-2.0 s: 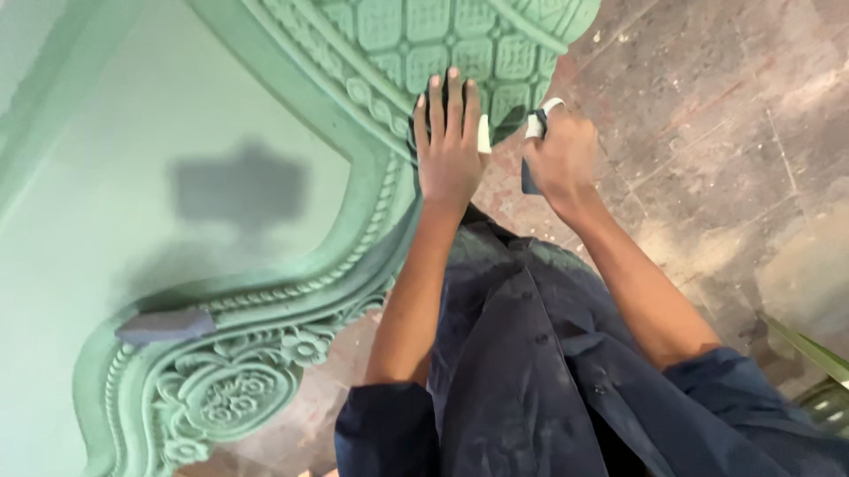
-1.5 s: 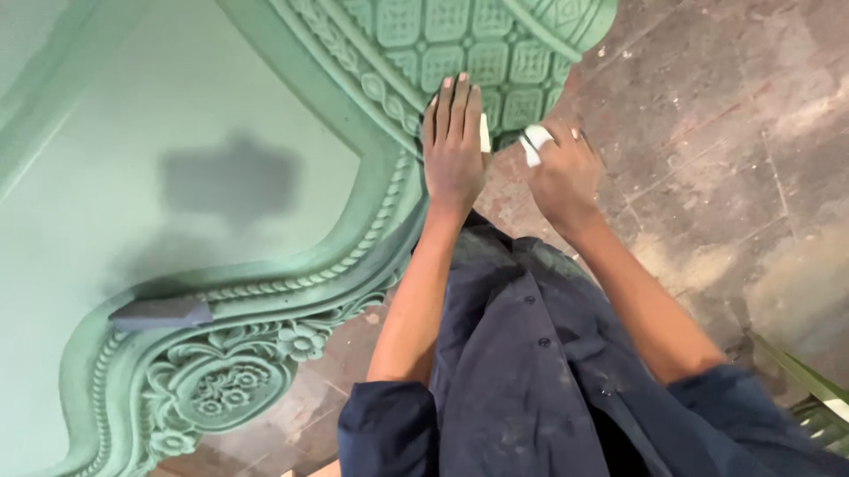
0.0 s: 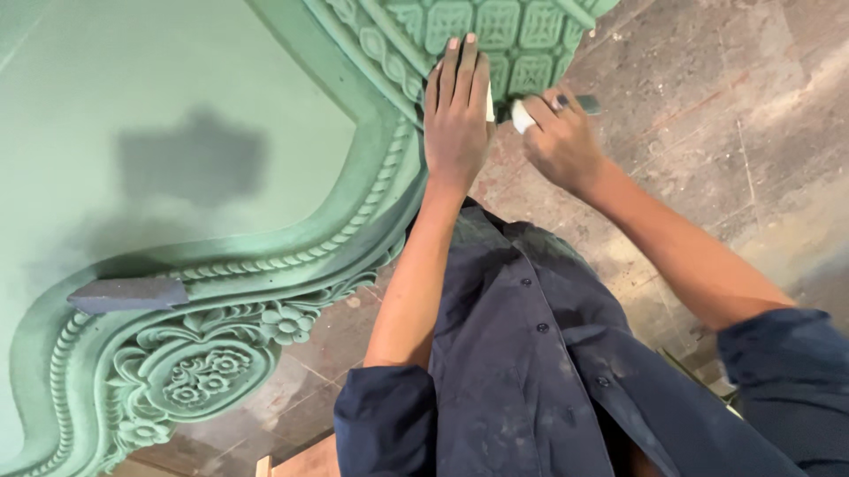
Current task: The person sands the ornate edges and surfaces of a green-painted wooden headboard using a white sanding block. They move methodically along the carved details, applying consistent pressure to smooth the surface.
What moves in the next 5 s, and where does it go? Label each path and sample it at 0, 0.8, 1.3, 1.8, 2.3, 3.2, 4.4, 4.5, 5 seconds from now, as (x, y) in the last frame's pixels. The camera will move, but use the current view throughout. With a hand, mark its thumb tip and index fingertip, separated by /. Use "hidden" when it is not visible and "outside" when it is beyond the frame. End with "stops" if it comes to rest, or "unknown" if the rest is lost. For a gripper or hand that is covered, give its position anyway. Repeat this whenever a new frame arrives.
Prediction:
folded dark grey sandpaper: (568, 105) (502, 109) (505, 109) (519, 95) (510, 125) (524, 111) (509, 79) (505, 71) outside
left hand: (478, 101)/(482, 52) (474, 104)/(473, 59) (474, 120)/(478, 69) (492, 110)/(489, 71) (487, 118)/(470, 65) (448, 118)/(427, 72) (455, 105)/(439, 66) (455, 107)/(437, 61) (466, 73)/outside
right hand: (537, 129)/(538, 125) (508, 92)/(519, 87) (511, 94)/(518, 91) (523, 81)/(530, 76) (519, 138)/(523, 129) (501, 144)/(503, 133) (499, 75)/(505, 55) (490, 67)/(500, 43) outside

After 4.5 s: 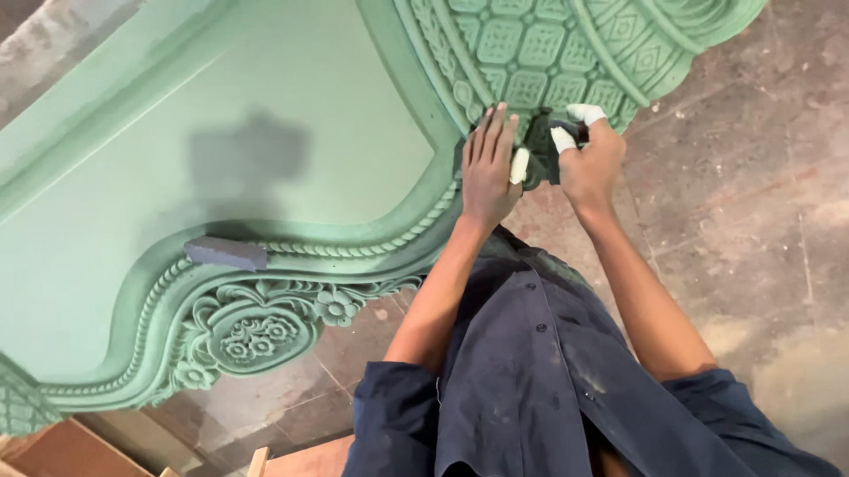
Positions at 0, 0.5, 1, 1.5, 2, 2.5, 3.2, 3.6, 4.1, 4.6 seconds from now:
folded dark grey sandpaper: (570, 133) (536, 55) outside hidden hidden hidden hidden hidden outside outside
left hand: (521, 155)/(514, 116) (536, 130)/(511, 53) outside outside outside outside outside outside outside outside
right hand: (558, 128)/(570, 109) (525, 48)/(523, 41) outside outside outside outside outside outside outside outside

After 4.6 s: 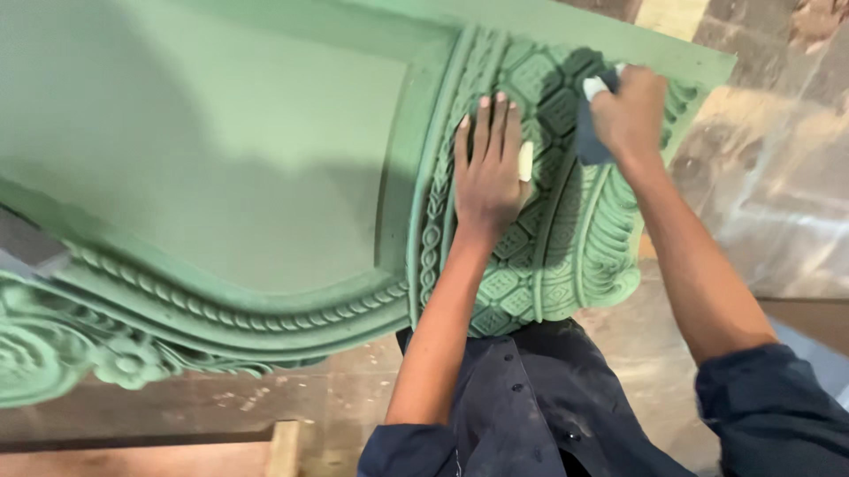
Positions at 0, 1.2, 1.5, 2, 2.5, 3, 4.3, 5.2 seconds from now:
folded dark grey sandpaper: (594, 122) (570, 144) (565, 120) (554, 149) (541, 148) (535, 141) (533, 208) (530, 199)
small worn grey sandpaper piece: hidden hidden hidden (470, 76) (483, 37) hidden hidden (468, 252)
left hand: (518, 156)/(512, 104) (498, 169)/(492, 122) (513, 175)/(524, 124) (508, 137)/(483, 84) (510, 120)/(491, 64) (496, 187)/(501, 135) (504, 245)/(490, 210) (487, 282)/(481, 251)
right hand: (591, 75)/(606, 84) (562, 104)/(575, 113) (553, 108)/(567, 112) (542, 151)/(573, 134) (531, 151)/(561, 131) (535, 148)/(547, 129) (547, 211)/(544, 185) (536, 193)/(533, 171)

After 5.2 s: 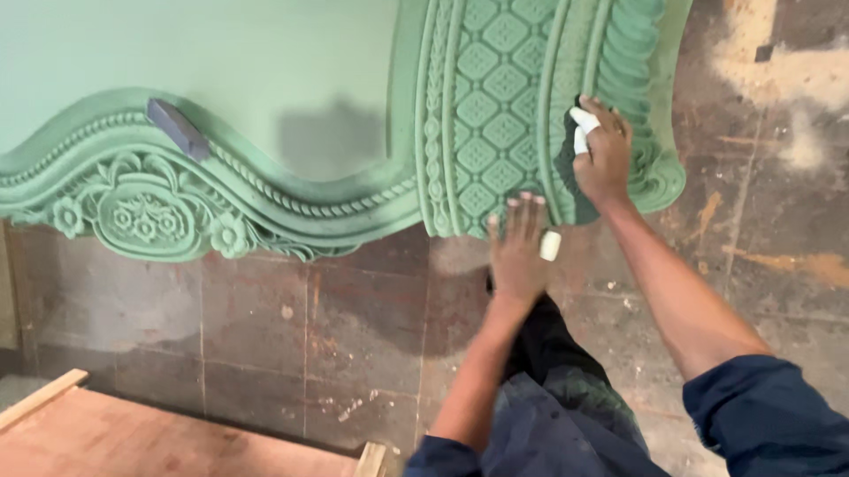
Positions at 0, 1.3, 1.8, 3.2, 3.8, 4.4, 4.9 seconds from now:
folded dark grey sandpaper: (573, 135) (563, 157) (561, 159) (550, 161) hidden hidden hidden
small worn grey sandpaper piece: (520, 201) hidden hidden (505, 204) (518, 4) (531, 7) outside
left hand: (546, 237)/(532, 198) (502, 178)/(472, 140) (527, 63)/(496, 11) (548, 228)/(514, 192) (534, 68)/outside (537, 63)/outside outside
right hand: (579, 127)/(571, 106) (564, 171)/(564, 140) (565, 169)/(564, 145) (560, 148)/(549, 130) (551, 166)/(546, 141) (555, 179)/(546, 159) (549, 188)/(542, 158)

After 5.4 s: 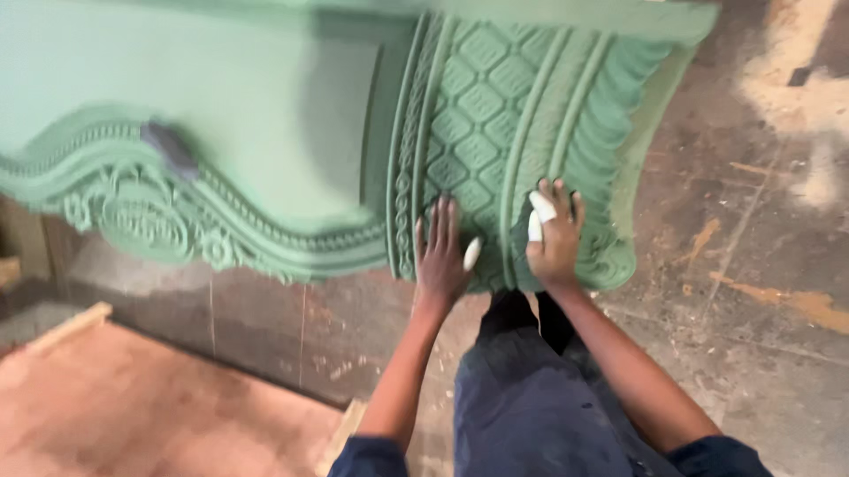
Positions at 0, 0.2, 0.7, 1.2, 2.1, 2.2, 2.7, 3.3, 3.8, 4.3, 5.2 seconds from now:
folded dark grey sandpaper: (529, 219) (535, 211) (551, 189) (525, 244) (538, 160) (543, 158) (540, 160) (548, 101) (558, 101) (553, 97) (527, 64)
small worn grey sandpaper piece: (442, 204) (433, 207) (446, 247) (459, 244) (461, 182) (462, 175) (467, 165) (465, 163) (471, 160) (475, 158) (462, 149)
left hand: (481, 230)/(450, 191) (465, 256)/(439, 223) (484, 271)/(464, 243) (460, 267)/(454, 248) (496, 202)/(491, 187) (488, 192)/(476, 174) (492, 192)/(475, 164) (495, 177)/(474, 160) (501, 177)/(479, 159) (509, 187)/(482, 156) (494, 162)/(470, 143)
right hand: (534, 219)/(534, 194) (538, 208)/(538, 182) (559, 184)/(552, 166) (530, 230)/(525, 220) (528, 167)/(540, 165) (533, 166)/(548, 163) (529, 164)/(546, 164) (545, 108)/(546, 100) (555, 113)/(561, 108) (548, 108)/(560, 102) (532, 83)/(545, 74)

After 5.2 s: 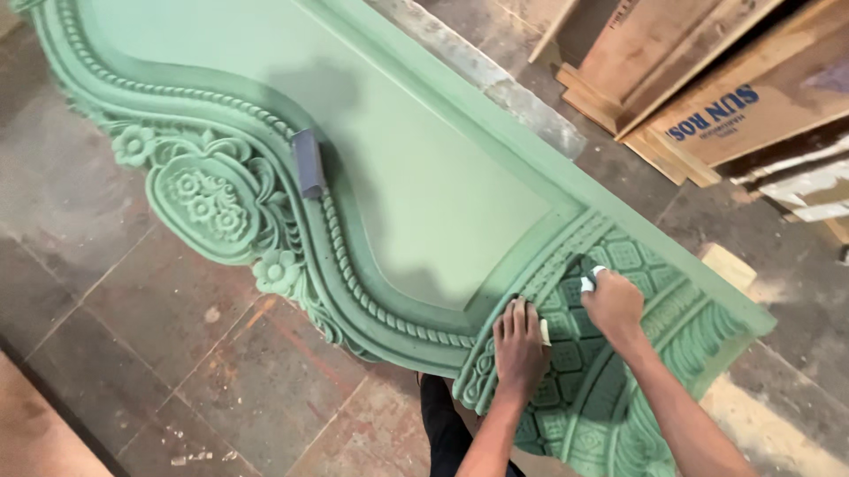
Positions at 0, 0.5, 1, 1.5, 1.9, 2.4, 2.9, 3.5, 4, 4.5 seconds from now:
folded dark grey sandpaper: (588, 270) (593, 287) (611, 308) (599, 291) (610, 308) (618, 308) (614, 305) (590, 302) (576, 287) (586, 297)
right hand: (586, 285)/(597, 285) (586, 290)/(599, 290) (600, 298)/(606, 294) (592, 290)/(606, 296) (600, 309)/(608, 310) (616, 328)/(604, 313) (617, 326)/(602, 312) (598, 319)/(590, 309) (577, 307)/(575, 297) (585, 310)/(583, 298)

